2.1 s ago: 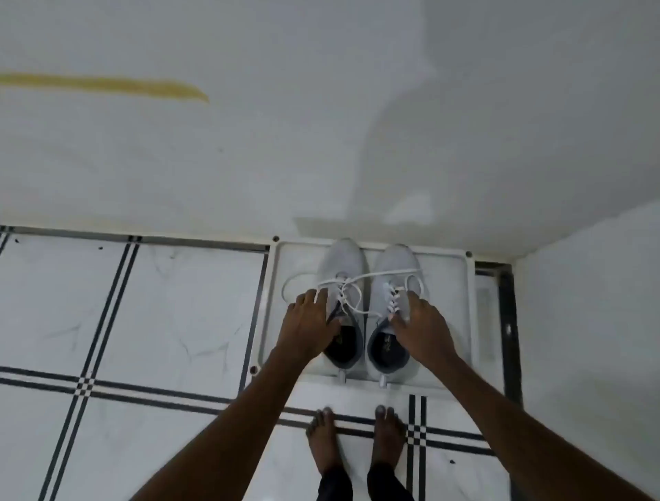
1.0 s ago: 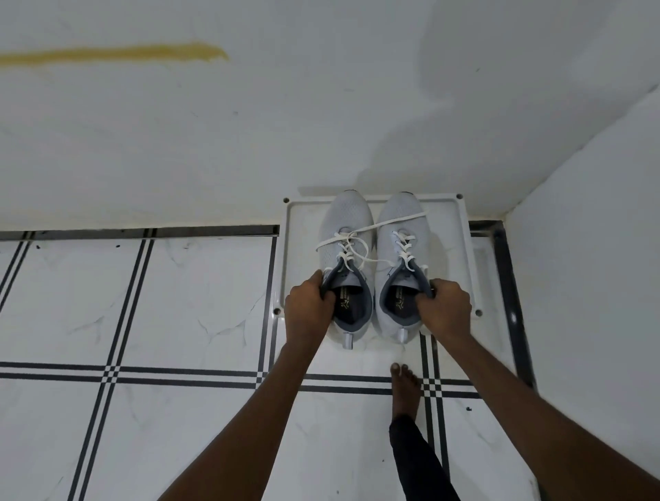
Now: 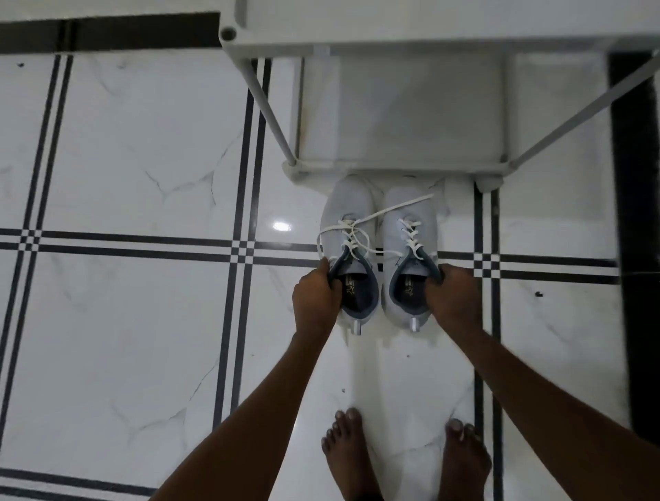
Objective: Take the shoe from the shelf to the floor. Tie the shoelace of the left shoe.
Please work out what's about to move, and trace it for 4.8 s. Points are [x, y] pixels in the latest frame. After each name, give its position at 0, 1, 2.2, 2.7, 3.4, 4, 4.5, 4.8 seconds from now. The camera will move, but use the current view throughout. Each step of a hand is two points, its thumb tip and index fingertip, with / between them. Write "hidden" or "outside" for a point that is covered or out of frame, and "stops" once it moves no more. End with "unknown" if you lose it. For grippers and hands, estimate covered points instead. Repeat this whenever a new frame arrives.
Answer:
grey sneaker with white laces: [351, 251] [309, 251] [305, 260] [304, 264] [300, 266] [301, 265] stops
grey sneaker with white laces: [409, 256] [391, 254] stops
left hand: [330, 277]/[332, 266] [292, 255]/[292, 264] [282, 267]/[287, 267] [265, 256]/[259, 261] [305, 245]/[311, 244] [284, 236]/[289, 232] [286, 240]/[286, 238] [282, 235]/[287, 234]
right hand: [434, 283]/[433, 287] [317, 239]/[319, 246] [319, 262]/[317, 263] [340, 254]/[340, 250] [295, 209]/[291, 212] [296, 233]/[286, 237] [316, 210]/[322, 224] [324, 233]/[316, 228]

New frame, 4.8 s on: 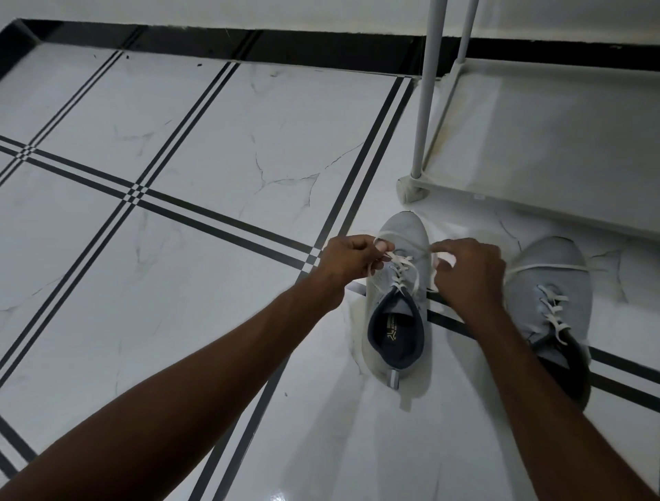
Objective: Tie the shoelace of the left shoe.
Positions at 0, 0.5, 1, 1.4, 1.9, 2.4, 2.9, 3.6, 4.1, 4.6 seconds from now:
left hand: [384, 246]/[388, 249] [389, 260]/[392, 251] [351, 297]/[354, 300] [384, 285]/[382, 282] [375, 290]/[377, 286] [358, 298]/[357, 301] [369, 260]/[375, 263] [385, 272]/[390, 267] [393, 268]/[400, 270] [391, 278]/[393, 280]
right hand: [437, 263]/[427, 254] [413, 269]/[398, 262] [464, 296]/[455, 295] [419, 286]/[412, 281] [416, 290]/[415, 292] [433, 305]/[430, 306] [412, 284]/[409, 287] [400, 272]/[387, 261] [401, 279]/[402, 266] [411, 274]/[397, 272]

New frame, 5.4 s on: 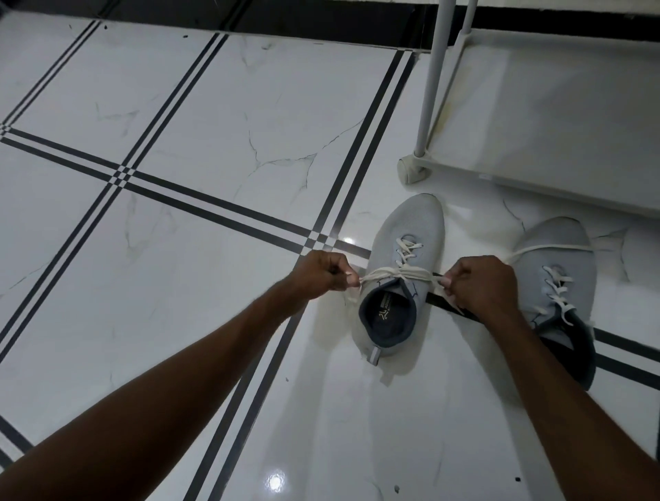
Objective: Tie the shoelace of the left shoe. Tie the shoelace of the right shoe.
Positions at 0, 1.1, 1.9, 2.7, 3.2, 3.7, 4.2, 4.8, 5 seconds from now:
grey sneaker with white laces: [398, 274] [401, 277] [394, 282] [426, 284] stops
grey sneaker with white laces: [557, 300] [557, 300] [557, 300] [557, 300] [590, 317] [587, 321] [600, 322] [631, 324] [621, 323]
left hand: [357, 280]/[352, 279] [380, 237]/[393, 250] [369, 261]/[376, 269] [429, 219]/[445, 223] [534, 313]/[535, 307] [503, 294]/[505, 282] [546, 282]/[549, 276] [617, 270]/[597, 282] [567, 260]/[578, 259]
right hand: [441, 279]/[445, 283] [434, 248]/[414, 251] [416, 254]/[415, 257] [471, 226]/[465, 234] [598, 336]/[585, 321] [617, 336]/[616, 326] [628, 285]/[605, 283] [603, 274]/[584, 280] [581, 277]/[558, 277]

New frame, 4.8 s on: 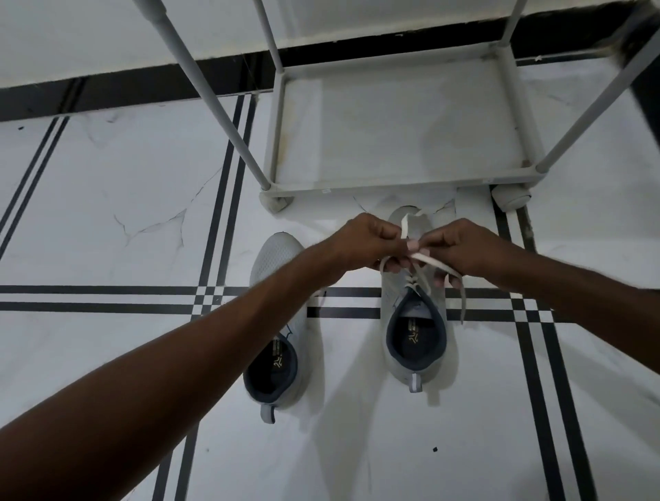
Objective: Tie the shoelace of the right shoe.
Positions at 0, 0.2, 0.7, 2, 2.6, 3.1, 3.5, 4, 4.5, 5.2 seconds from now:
left hand: [416, 246]/[409, 260] [387, 248]/[395, 244] [390, 253]/[389, 248] [397, 302]/[391, 292] [357, 305]/[366, 308] [359, 288]/[364, 287] [400, 253]/[403, 257] [396, 266]/[402, 261] [388, 261]/[392, 256] [414, 269]/[427, 272]
right hand: [418, 250]/[408, 259] [405, 258]/[390, 263] [448, 223]/[453, 233] [419, 296]/[419, 292] [441, 305]/[434, 308] [447, 300]/[441, 302] [413, 276]/[410, 276] [411, 278]/[404, 275] [416, 278]/[421, 268] [407, 248]/[410, 243]

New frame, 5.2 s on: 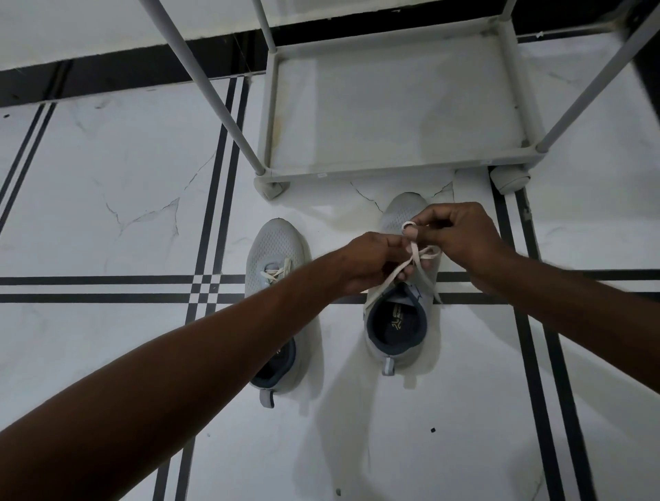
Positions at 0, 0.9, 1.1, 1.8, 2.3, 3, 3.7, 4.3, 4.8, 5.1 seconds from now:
left hand: [412, 253]/[425, 256] [392, 248]/[399, 259] [392, 246]/[389, 262] [393, 242]/[403, 240] [401, 264]/[404, 267] [369, 263]/[377, 274] [374, 249]/[394, 257] [372, 275]/[373, 289] [373, 280]/[367, 306] [374, 288]/[370, 311]
right hand: [405, 231]/[408, 226] [402, 278]/[397, 273] [403, 278]/[398, 272] [408, 265]/[403, 256] [414, 261]/[398, 263] [434, 247]/[438, 253] [420, 251]/[407, 250] [414, 243]/[413, 256] [412, 241]/[409, 248] [410, 243]/[407, 248]

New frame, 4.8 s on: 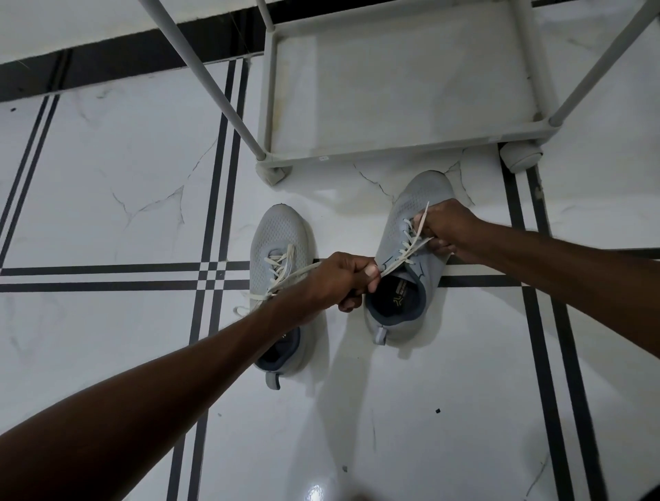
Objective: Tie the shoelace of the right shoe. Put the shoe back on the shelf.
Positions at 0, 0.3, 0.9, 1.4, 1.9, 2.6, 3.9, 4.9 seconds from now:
grey sneaker with white laces: [409, 258] [410, 257] [408, 253] [409, 252] [405, 255] [395, 253] hidden outside
left hand: [375, 264]/[370, 290] [377, 272]/[372, 295] [371, 226]/[383, 237] [376, 258]/[378, 263] [369, 268]/[373, 272] [280, 336]/[265, 304] unknown
right hand: [417, 224]/[414, 231] [414, 226]/[411, 230] [425, 222]/[406, 224] [417, 219]/[412, 227] [414, 221]/[406, 225] [397, 289]/[424, 239] unknown

